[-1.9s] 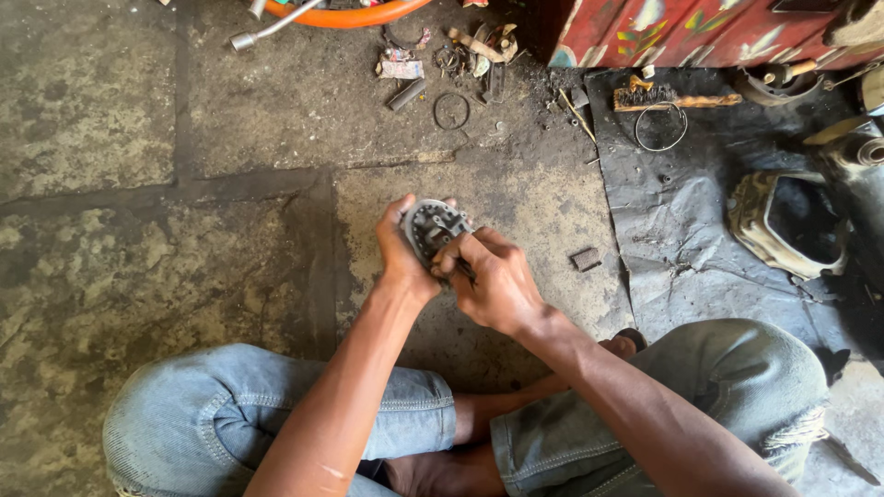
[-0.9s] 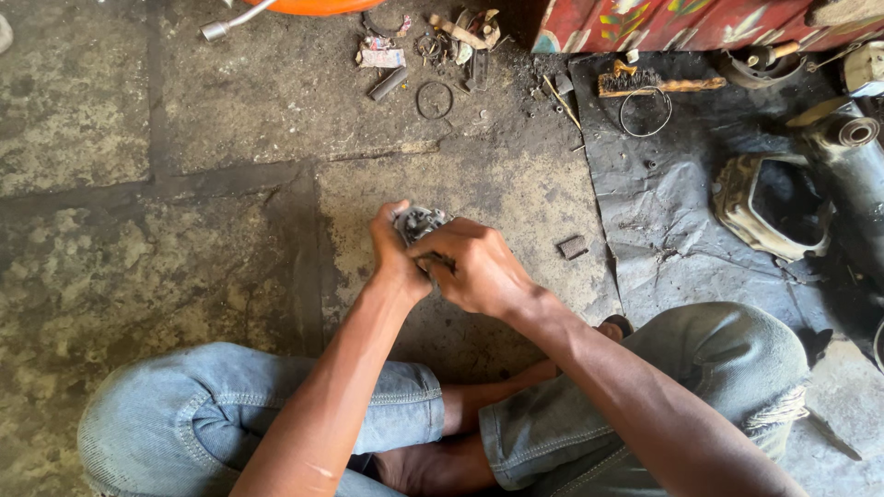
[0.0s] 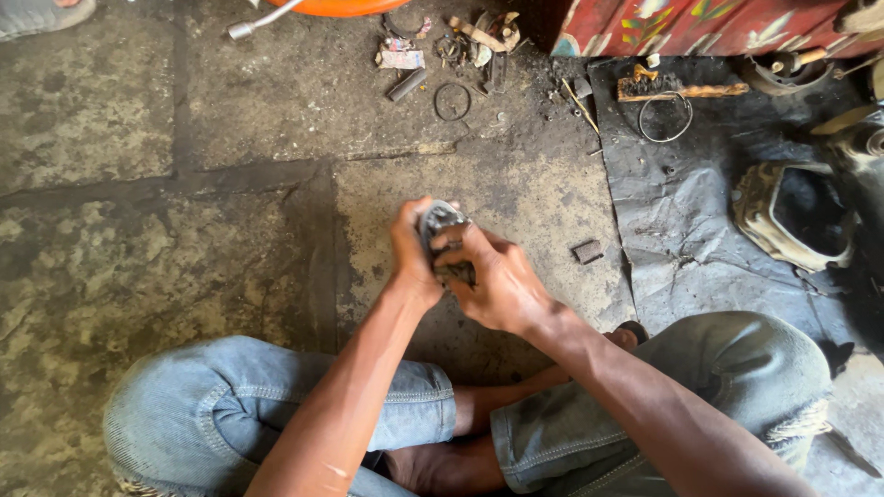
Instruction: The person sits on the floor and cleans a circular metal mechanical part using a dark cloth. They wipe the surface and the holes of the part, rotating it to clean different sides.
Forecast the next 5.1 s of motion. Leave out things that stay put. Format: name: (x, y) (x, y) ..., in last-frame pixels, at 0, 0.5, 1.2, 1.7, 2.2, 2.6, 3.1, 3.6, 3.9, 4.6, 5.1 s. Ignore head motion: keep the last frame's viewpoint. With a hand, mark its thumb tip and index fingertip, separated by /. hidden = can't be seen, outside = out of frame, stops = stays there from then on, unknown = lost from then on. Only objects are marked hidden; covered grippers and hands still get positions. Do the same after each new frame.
round metal clutch plate: (442, 235) (441, 231) (454, 230) (453, 233) (458, 240) (460, 248) (446, 225) (457, 245) (469, 261) (428, 207) (432, 206)
dark cloth: (459, 269) (460, 262) (470, 252) (474, 266) (482, 265) (484, 267) (477, 264) (501, 234) (495, 220) (491, 240) (493, 242)
left hand: (423, 198)/(457, 211) (393, 187)/(455, 197) (424, 193)/(469, 207) (425, 193)/(472, 204) (434, 192)/(480, 202) (436, 196)/(479, 206) (420, 179)/(458, 177) (427, 167)/(489, 214) (431, 178)/(492, 226) (364, 157)/(438, 162) (401, 193)/(434, 171)
right hand: (456, 272)/(447, 239) (451, 266)/(449, 230) (460, 235)/(473, 215) (464, 221)/(489, 191) (473, 213)/(500, 185) (475, 209)/(495, 186) (478, 252)/(484, 213) (498, 216)/(514, 165) (483, 221)/(499, 173) (533, 203)/(527, 174) (525, 186)/(520, 186)

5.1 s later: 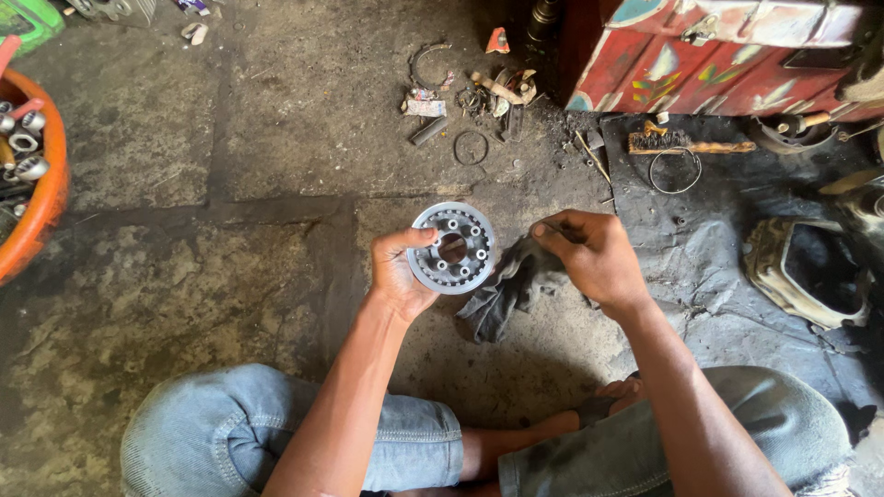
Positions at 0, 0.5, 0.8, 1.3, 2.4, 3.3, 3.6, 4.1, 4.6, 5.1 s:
round metal clutch plate: (452, 248) (466, 257) (470, 262) (461, 257) (457, 254) (461, 257) (463, 258) (462, 262) (454, 260) (465, 267)
dark cloth: (508, 286) (495, 310) (496, 312) (493, 307) (489, 309) (495, 292) (496, 291) (503, 295) (488, 294) (507, 295)
left hand: (423, 235)/(455, 216) (478, 256)/(475, 228) (484, 259)/(480, 224) (471, 248)/(462, 218) (463, 243)/(450, 215) (474, 248)/(463, 215) (469, 250)/(461, 215) (462, 253)/(458, 226) (459, 250)/(454, 218) (469, 259)/(465, 226)
right hand: (541, 234)/(536, 233) (510, 269)/(504, 240) (513, 259)/(506, 244) (499, 281)/(486, 257) (514, 277)/(487, 241) (512, 269)/(495, 251) (521, 288)/(496, 253) (540, 279)/(495, 261) (505, 289)/(486, 260) (509, 284)/(496, 264)

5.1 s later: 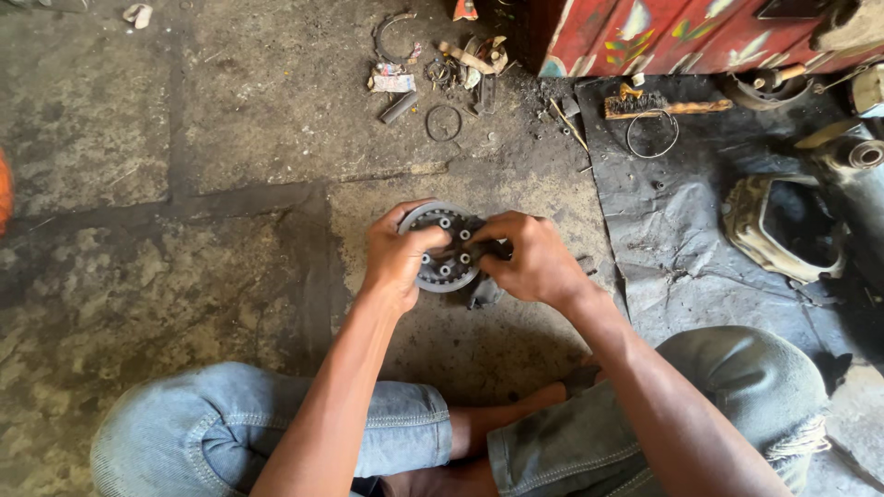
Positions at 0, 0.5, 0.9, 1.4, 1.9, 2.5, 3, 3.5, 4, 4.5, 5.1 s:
round metal clutch plate: (441, 247) (440, 251) (431, 242) (435, 235) (423, 227) (457, 272) (456, 257) (447, 259) (454, 253) (446, 223) (448, 227)
dark cloth: (485, 273) (484, 266) (484, 276) (479, 274) (504, 249) (501, 265) (497, 254) (496, 256) (503, 248) (498, 254) (504, 239)
left hand: (443, 239)/(438, 205) (444, 242)/(436, 213) (433, 231)/(427, 204) (442, 232)/(433, 197) (425, 221)/(416, 186) (457, 273)/(470, 237) (463, 258)/(458, 222) (454, 262)/(457, 225) (456, 246)/(456, 212) (396, 210)/(424, 176) (448, 231)/(450, 195)
right hand: (486, 262)/(472, 242) (488, 242)/(473, 219) (480, 246)/(470, 232) (483, 237)/(486, 222) (514, 207)/(505, 195) (487, 262)/(476, 241) (493, 236)/(494, 234) (481, 248)/(476, 231) (488, 210)/(492, 206) (499, 204)/(503, 203) (508, 194)/(509, 182)

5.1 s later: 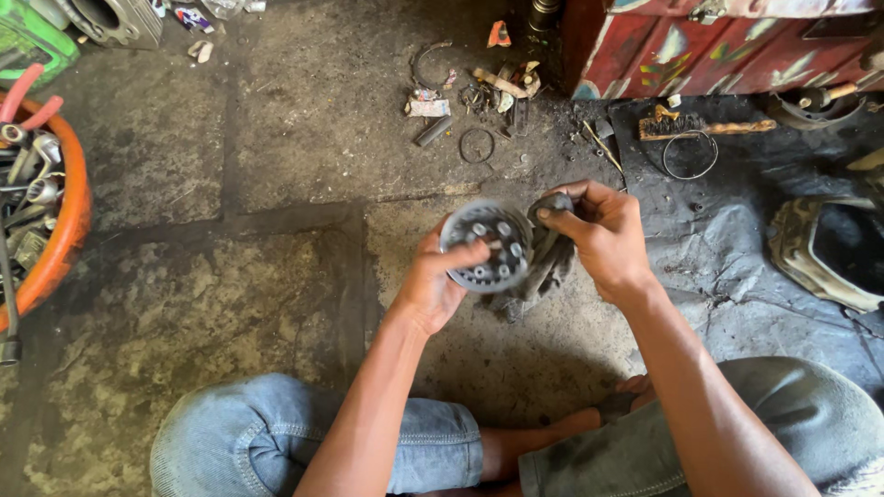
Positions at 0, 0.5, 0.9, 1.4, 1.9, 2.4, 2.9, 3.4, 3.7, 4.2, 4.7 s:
round metal clutch plate: (486, 247) (515, 288) (507, 273) (502, 281) (497, 270) (495, 269) (495, 277) (492, 268) (482, 268) stops
dark cloth: (541, 260) (554, 269) (541, 258) (543, 278) (537, 265) (548, 254) (531, 276) (540, 279) (525, 279) stops
left hand: (487, 251)/(489, 216) (527, 301)/(530, 263) (517, 286)/(515, 249) (508, 296)/(514, 256) (508, 283)/(503, 245) (507, 278)/(486, 220) (507, 284)/(504, 244) (514, 270)/(499, 227) (505, 269)/(492, 227) (512, 277)/(503, 233) (511, 277)/(499, 234)
right hand: (546, 215)/(547, 204) (539, 267)/(532, 245) (528, 250)/(531, 239) (528, 264)/(524, 245) (529, 239)/(527, 230) (549, 228)/(543, 201) (514, 260)/(511, 247) (529, 243)/(528, 228) (512, 255)/(509, 242) (518, 253)/(528, 245) (513, 256)/(520, 245)

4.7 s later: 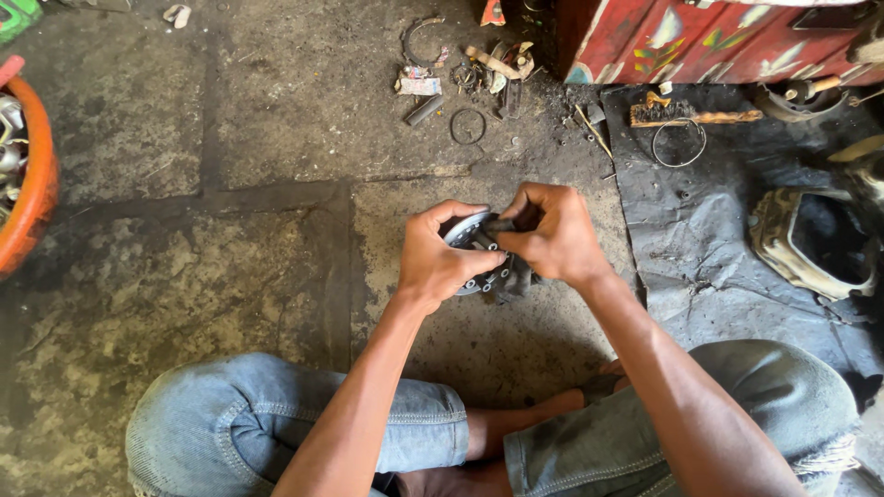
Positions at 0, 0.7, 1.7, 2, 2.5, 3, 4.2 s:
round metal clutch plate: (477, 253) (470, 255) (468, 253) (471, 255) (471, 234) (469, 243) (472, 235)
dark cloth: (512, 262) (523, 253) (522, 254) (522, 266) (491, 260) (480, 265) (475, 273)
left hand: (501, 257)/(490, 214) (456, 192)/(466, 201) (438, 188)/(454, 216) (414, 188)/(450, 206) (447, 194)/(489, 208) (444, 212)/(484, 218) (426, 198)/(485, 216)
right hand: (503, 236)/(511, 226) (533, 224)/(527, 206) (532, 223)/(526, 214) (513, 233)/(504, 233) (492, 231)/(487, 228) (465, 251)/(463, 235) (466, 235)/(456, 225)

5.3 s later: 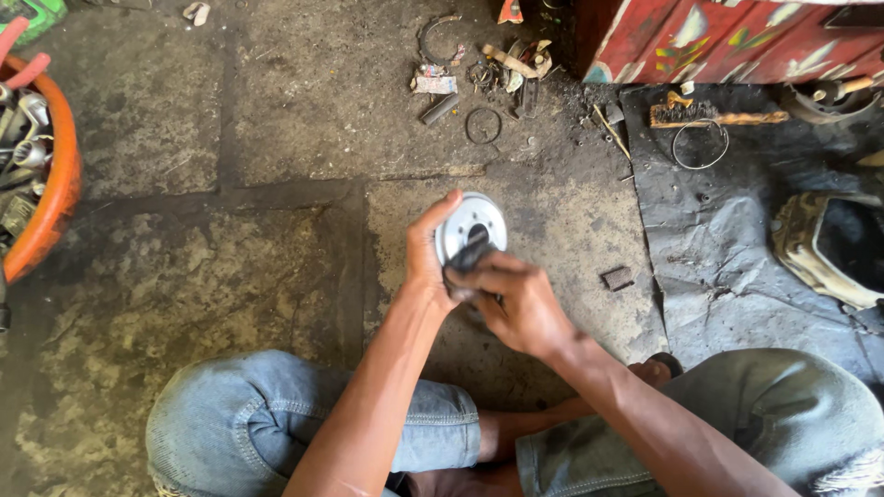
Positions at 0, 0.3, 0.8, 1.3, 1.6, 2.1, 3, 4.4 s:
round metal clutch plate: (470, 235) (475, 237) (448, 225) (484, 237) (480, 235) (479, 234) (452, 233) (479, 239)
dark cloth: (470, 265) (477, 284) (504, 269) (504, 283) (496, 293) (499, 276) (515, 269) (515, 263)
left hand: (452, 196)/(488, 215) (461, 202)/(488, 216) (412, 191)/(451, 186) (495, 226)/(499, 207) (494, 241)/(493, 209) (483, 239)/(490, 201) (401, 202)/(450, 193) (448, 208)/(498, 214)
right hand: (484, 275)/(463, 282) (497, 281)/(460, 278) (520, 246)/(514, 230) (511, 236)/(513, 224) (495, 242)/(499, 243) (527, 235)/(517, 225) (555, 218)/(547, 224) (533, 233)/(531, 217)

